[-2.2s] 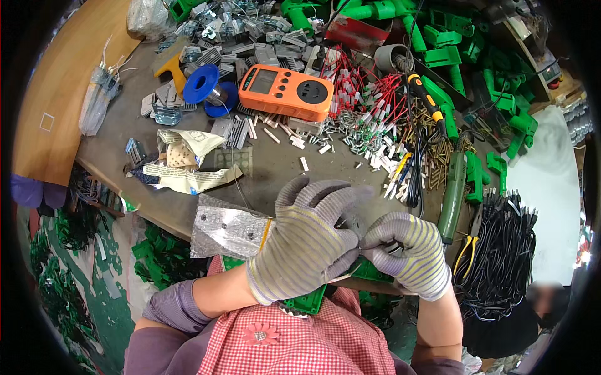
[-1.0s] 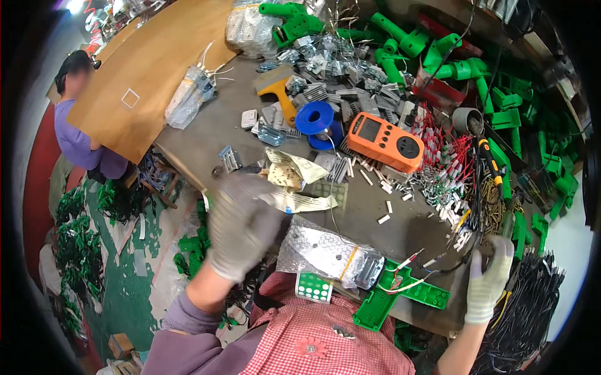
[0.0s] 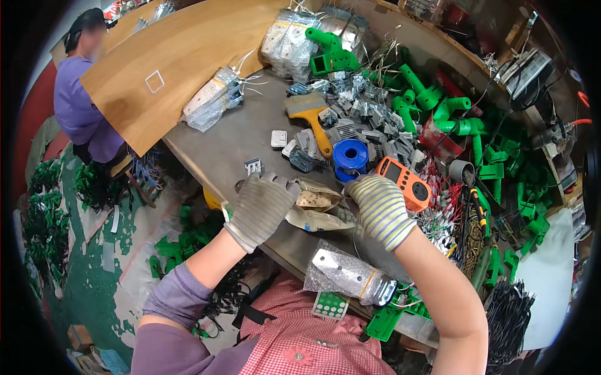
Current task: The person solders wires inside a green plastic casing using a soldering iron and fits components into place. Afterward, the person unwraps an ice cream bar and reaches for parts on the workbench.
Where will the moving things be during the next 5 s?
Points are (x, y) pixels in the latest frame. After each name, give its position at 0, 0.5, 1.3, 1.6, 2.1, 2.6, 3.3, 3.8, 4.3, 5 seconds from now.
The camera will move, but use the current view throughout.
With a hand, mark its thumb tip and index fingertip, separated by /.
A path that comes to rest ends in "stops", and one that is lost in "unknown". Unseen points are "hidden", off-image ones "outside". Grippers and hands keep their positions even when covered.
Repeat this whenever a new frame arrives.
cream foil snack wrapper with snack: (317, 203) (313, 199) (225, 300) (222, 303) (267, 307) (268, 305) (285, 287) (242, 129) (237, 136) (237, 140)
right hand: (353, 201)/(351, 193) (356, 204)/(359, 194) outside/(433, 363) outside/(431, 373) (427, 351)/(435, 339) (427, 338)/(437, 324) (418, 325)/(426, 309) (428, 293)/(441, 275) (435, 329)/(440, 326) (381, 336)/(385, 327)

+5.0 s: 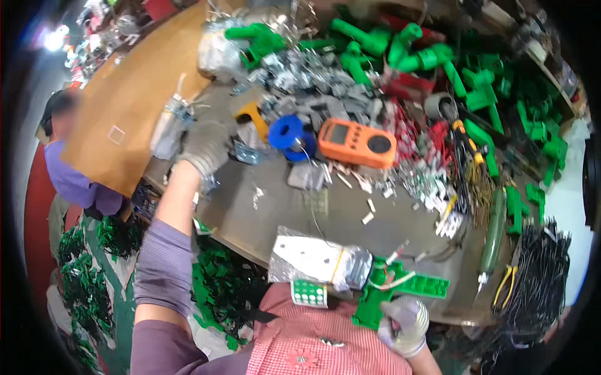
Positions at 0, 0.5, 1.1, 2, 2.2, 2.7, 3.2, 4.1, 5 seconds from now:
green plastic casing with wires and wrapped heating plate: (381, 279) (383, 276) (381, 276) (377, 253) (376, 253) (373, 251) (370, 250) (372, 248) (378, 249)
left hand: (221, 148)/(231, 132) (324, 312)/(335, 298) (333, 321)/(350, 292) (327, 297)/(347, 275) (329, 299)/(344, 281) (325, 300)/(342, 277) (323, 301)/(340, 283) (325, 299)/(343, 278) (331, 299)/(360, 257)
right hand: (384, 320)/(383, 310) (369, 334)/(373, 314) (357, 331)/(369, 314) (369, 309)/(367, 300) (367, 309)/(366, 301) (364, 308)/(364, 299) (360, 305)/(362, 296) (361, 307)/(361, 297) (355, 312)/(375, 285)

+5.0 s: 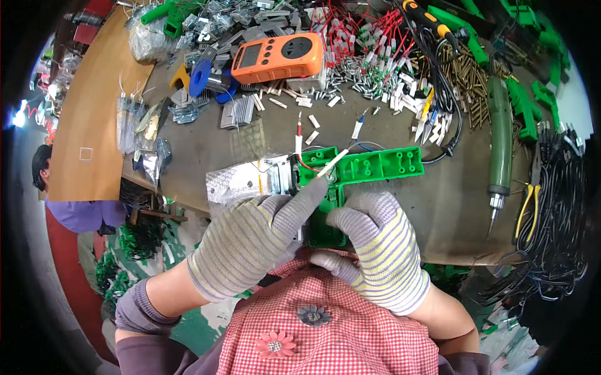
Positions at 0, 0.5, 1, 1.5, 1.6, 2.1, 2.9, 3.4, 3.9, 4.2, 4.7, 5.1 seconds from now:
green plastic casing with wires and wrapped heating plate: (320, 172) (241, 173) (267, 165) (278, 160) (280, 158) (273, 172) (269, 176) (286, 173) (329, 179) (333, 182) (302, 189) (336, 176)
small finned aluminium heat sink: hidden (281, 225) (299, 226) (310, 237) (315, 235) (296, 229) (290, 226) stops
left hand: (292, 244)/(310, 187) (278, 207)/(276, 138) (297, 185)/(300, 161) (297, 191)/(304, 163) (297, 187)/(305, 162) (300, 182)/(308, 158) (289, 174)/(297, 160) (295, 206)/(302, 154) (255, 156)/(219, 77) (304, 158)/(264, 95) (274, 153)/(229, 86) (323, 159)/(305, 107)
right hand: (318, 259)/(333, 222) (319, 250)/(316, 205) (325, 256)/(347, 218) (329, 265)/(356, 228) (334, 264)/(354, 230) (329, 250)/(341, 218) (328, 243)/(330, 210) (363, 249)/(365, 225) (336, 250)/(337, 234) (344, 248)/(345, 237) (351, 239)/(350, 230) (333, 259)/(327, 244)

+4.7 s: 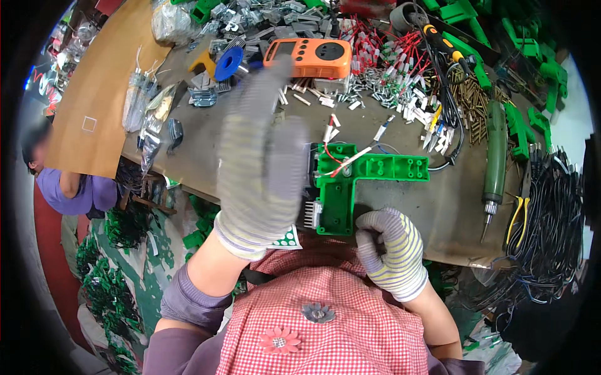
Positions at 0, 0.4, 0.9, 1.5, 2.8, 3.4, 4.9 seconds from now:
green plastic casing with wires and wrapped heating plate: (338, 171) (360, 168) (354, 176) (339, 172) (348, 174) (343, 177) (339, 171)
left hand: (315, 135)/(284, 68) (345, 153)/(333, 104) (327, 155)/(338, 116) (221, 207)/(213, 181) (264, 224)/(263, 184) (307, 199)/(310, 150) (241, 145)/(238, 153)
right hand: (361, 234)/(362, 223) (342, 252)/(337, 238) (341, 262)/(335, 249) (349, 252)/(341, 235) (383, 220)/(385, 214) (382, 243)/(374, 231) (379, 237)/(403, 229)

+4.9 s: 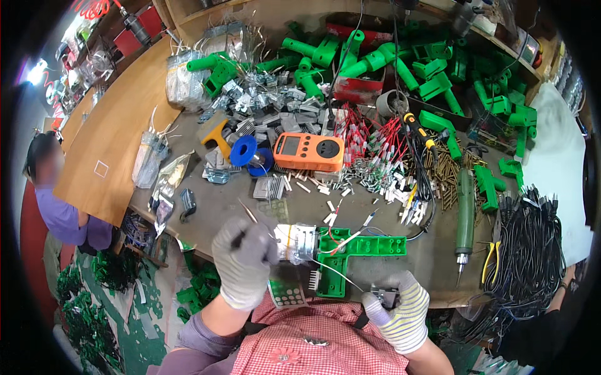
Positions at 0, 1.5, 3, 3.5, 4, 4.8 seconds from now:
metal and ceramic thermostat switch: (385, 298) hidden hidden hidden hidden (372, 318)
left hand: (259, 230)/(257, 236) (315, 307)/(324, 277) (288, 280)/(295, 251) (306, 272)/(316, 230) (310, 267)/(318, 226) (324, 293)/(330, 290)
right hand: (366, 294)/(385, 287) (402, 294)/(402, 289) (344, 283)/(331, 259) (342, 280)/(332, 257) (332, 285)/(332, 270) (363, 327)/(374, 321)

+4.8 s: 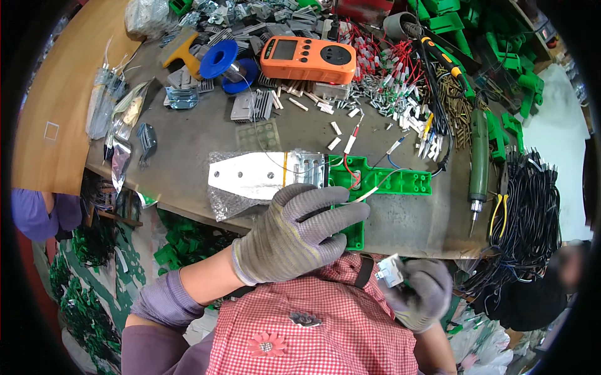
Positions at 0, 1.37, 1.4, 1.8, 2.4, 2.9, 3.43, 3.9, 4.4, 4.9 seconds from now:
metal and ceramic thermostat switch: (389, 272) (366, 226) (367, 226) (357, 230) (347, 215) (348, 211) (354, 207) stops
black and yellow soldering iron: (439, 55) (439, 55) (439, 55) (439, 55) (439, 55) (459, 52) (461, 143) (437, 153) (431, 155) (430, 155)
blue spool of solder wire: (228, 66) (228, 66) (228, 66) (228, 66) (228, 66) (228, 66) (230, 63) (236, 69) stops
left hand: (329, 243)/(341, 239) (337, 245)/(351, 227) (337, 246)/(353, 224) (341, 237)/(359, 206) (327, 237)/(343, 214) (327, 254)/(333, 240) (286, 176)/(286, 161) (260, 176)/(257, 162) (292, 203)/(302, 180) (254, 177)/(258, 154)
right hand: (379, 283)/(395, 277) (364, 231)/(368, 208) (362, 233)/(366, 209) (354, 234)/(357, 220) (402, 201)/(409, 188) (455, 64)/(458, 48) (498, 115)/(477, 115) (475, 117)/(455, 120) (471, 120)/(451, 124) (470, 124)/(448, 125)

